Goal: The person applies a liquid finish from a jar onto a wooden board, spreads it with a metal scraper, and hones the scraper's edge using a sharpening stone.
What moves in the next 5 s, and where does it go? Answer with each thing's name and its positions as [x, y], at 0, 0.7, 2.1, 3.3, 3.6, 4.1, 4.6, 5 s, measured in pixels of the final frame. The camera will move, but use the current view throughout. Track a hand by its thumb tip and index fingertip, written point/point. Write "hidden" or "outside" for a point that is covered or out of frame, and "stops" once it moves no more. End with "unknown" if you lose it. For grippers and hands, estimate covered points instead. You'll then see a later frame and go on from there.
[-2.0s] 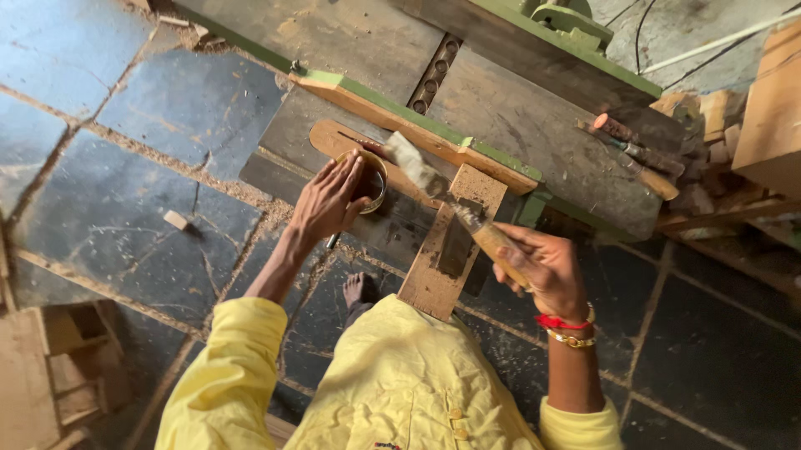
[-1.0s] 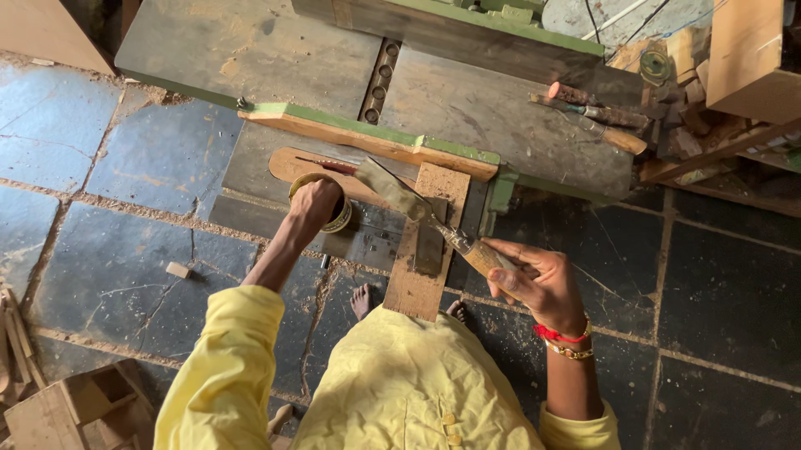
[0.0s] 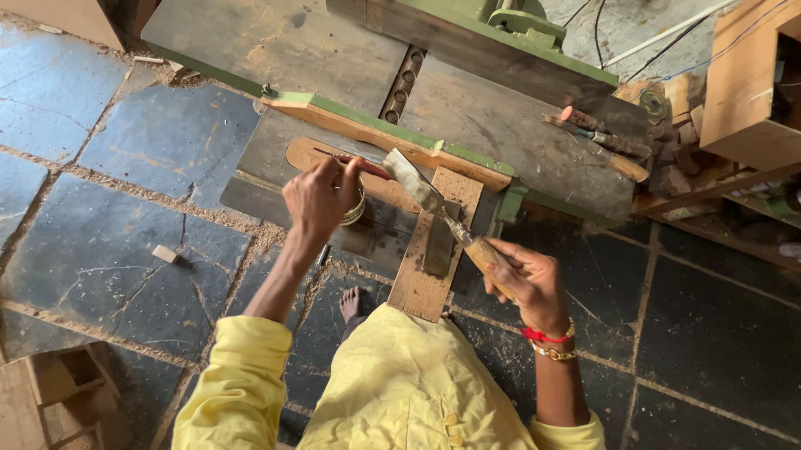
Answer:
wide metal scraper with wooden handle: [452, 224] [443, 229] [365, 209] [306, 189] [308, 181] [344, 199] [345, 210] [359, 228]
left hand: [358, 160]/[343, 176] [482, 186]/[483, 127] [360, 90]/[354, 54] [171, 137]/[238, 113] [167, 142]/[229, 120] [270, 170]/[303, 143] [324, 172]/[349, 123] [246, 124]/[303, 110]
right hand: [494, 265]/[486, 240] [472, 269]/[468, 244] [390, 260]/[397, 234] [320, 212]/[310, 188] [332, 200]/[317, 185] [373, 231]/[357, 216] [377, 251]/[365, 244] [399, 271]/[387, 274]

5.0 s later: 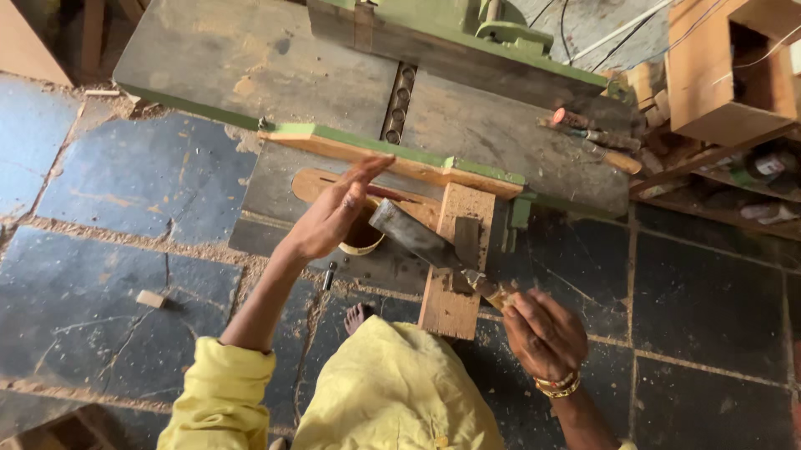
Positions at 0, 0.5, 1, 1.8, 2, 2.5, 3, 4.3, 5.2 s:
wide metal scraper with wooden handle: [461, 267] [526, 277] [565, 278] [578, 268] [576, 269] [575, 278] [574, 272] [570, 261] [560, 260]
left hand: [359, 189]/[389, 159] [452, 224]/[495, 246] [495, 212]/[595, 223] [362, 212]/[361, 214] [353, 220]/[351, 220] [347, 227]/[346, 224] [360, 221]/[368, 214] [373, 207]/[379, 179] [358, 172]/[386, 197]
right hand: [509, 303]/[511, 312] [561, 297]/[585, 294] [571, 294]/[597, 276] [583, 300]/[606, 280] [582, 306]/[605, 282] [587, 310]/[608, 291] [587, 305]/[608, 286] [581, 301]/[602, 278] [571, 299]/[592, 275]

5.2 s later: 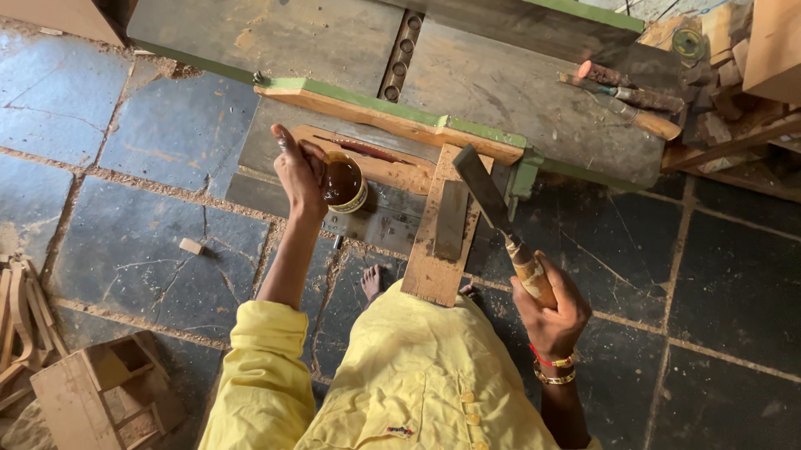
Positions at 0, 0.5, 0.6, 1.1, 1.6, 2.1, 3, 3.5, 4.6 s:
wide metal scraper with wooden handle: [507, 233] [507, 233] [509, 233] [498, 236] [515, 259] [523, 288] [522, 295] [524, 295] [508, 280]
left hand: [277, 130]/[321, 157] [343, 146]/[324, 114] [351, 156]/[322, 110] [364, 165]/[359, 147] [446, 202]/[455, 185] [484, 277]/[492, 258] [511, 312]/[518, 283] [523, 316]/[529, 287] [527, 264]/[515, 254]
right hand: [516, 279]/[542, 253] [517, 277]/[541, 252] [518, 277]/[541, 250] [514, 274]/[538, 251] [542, 281]/[561, 276] [540, 291]/[563, 272] [527, 295]/[549, 274] [521, 299]/[539, 274] [486, 298]/[491, 284]

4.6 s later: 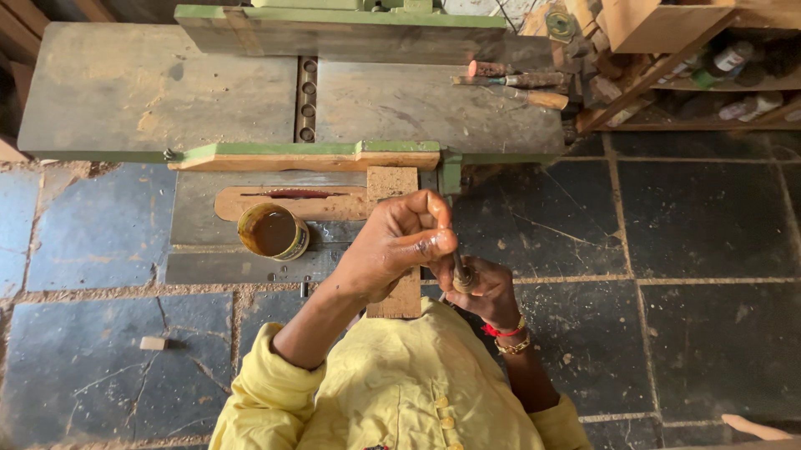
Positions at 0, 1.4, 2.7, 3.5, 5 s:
wide metal scraper with wooden handle: [462, 269] [493, 267] [459, 276] [456, 273] [463, 278]
left hand: [451, 238]/[442, 234] [467, 252]/[471, 231] [482, 227]/[475, 167] [478, 222]/[476, 177] [490, 244]/[477, 182]
right hand: [448, 292]/[447, 277] [487, 274]/[499, 251] [477, 330]/[446, 301] [472, 328]/[447, 296] [477, 324]/[456, 292]

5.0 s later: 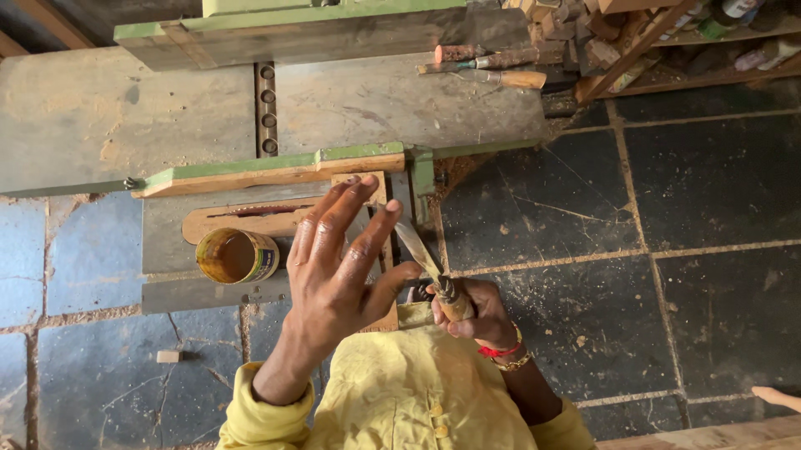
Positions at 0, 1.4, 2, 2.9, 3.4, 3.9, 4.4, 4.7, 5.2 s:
wide metal scraper with wooden handle: [438, 278] [436, 279] [418, 289] [430, 292] [428, 299] [434, 306] [445, 297] [448, 302] [451, 308]
left hand: [423, 264]/[394, 202] [410, 256]/[372, 193] [224, 302]/[334, 177] [264, 264]/[394, 144] [274, 233]/[373, 127] [273, 194]/[343, 136] [342, 283]/[409, 281] [367, 286]/[411, 295] [369, 280]/[412, 302]
right hand: [453, 326]/[432, 292] [458, 330]/[437, 294] [452, 310]/[448, 274] [459, 311]/[460, 275] [461, 318]/[459, 282] [464, 321]/[461, 292] [465, 306]/[466, 276] [466, 308]/[470, 280] [472, 313]/[475, 285]

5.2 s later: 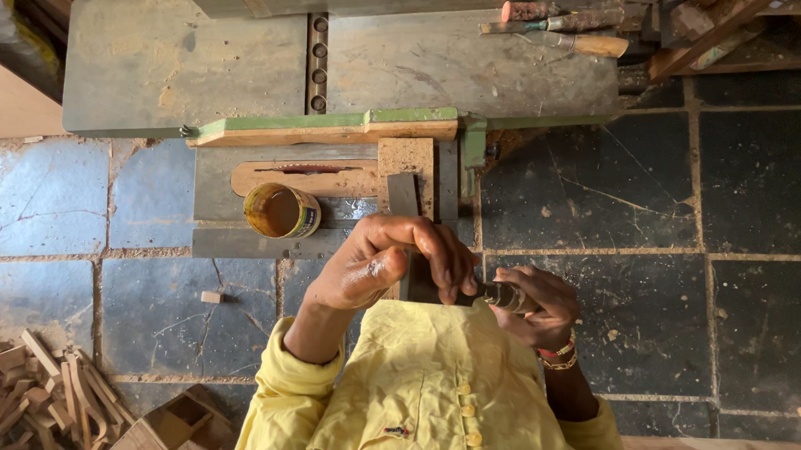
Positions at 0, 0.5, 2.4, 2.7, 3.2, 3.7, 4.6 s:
wide metal scraper with wooden handle: [477, 290] [484, 295] [475, 228] [499, 254] [520, 267] [525, 248] [524, 222]
left hand: [393, 255]/[437, 283] [381, 229]/[424, 268] [445, 213]/[399, 177] [499, 242]/[476, 194] [521, 253]/[512, 203] [517, 234]/[511, 195] [521, 204]/[519, 179]
right hand: [499, 298]/[506, 269] [500, 301]/[510, 273] [503, 250]/[493, 238] [529, 275]/[514, 263] [548, 281]/[538, 291] [559, 272]/[560, 253] [561, 244]/[554, 208]

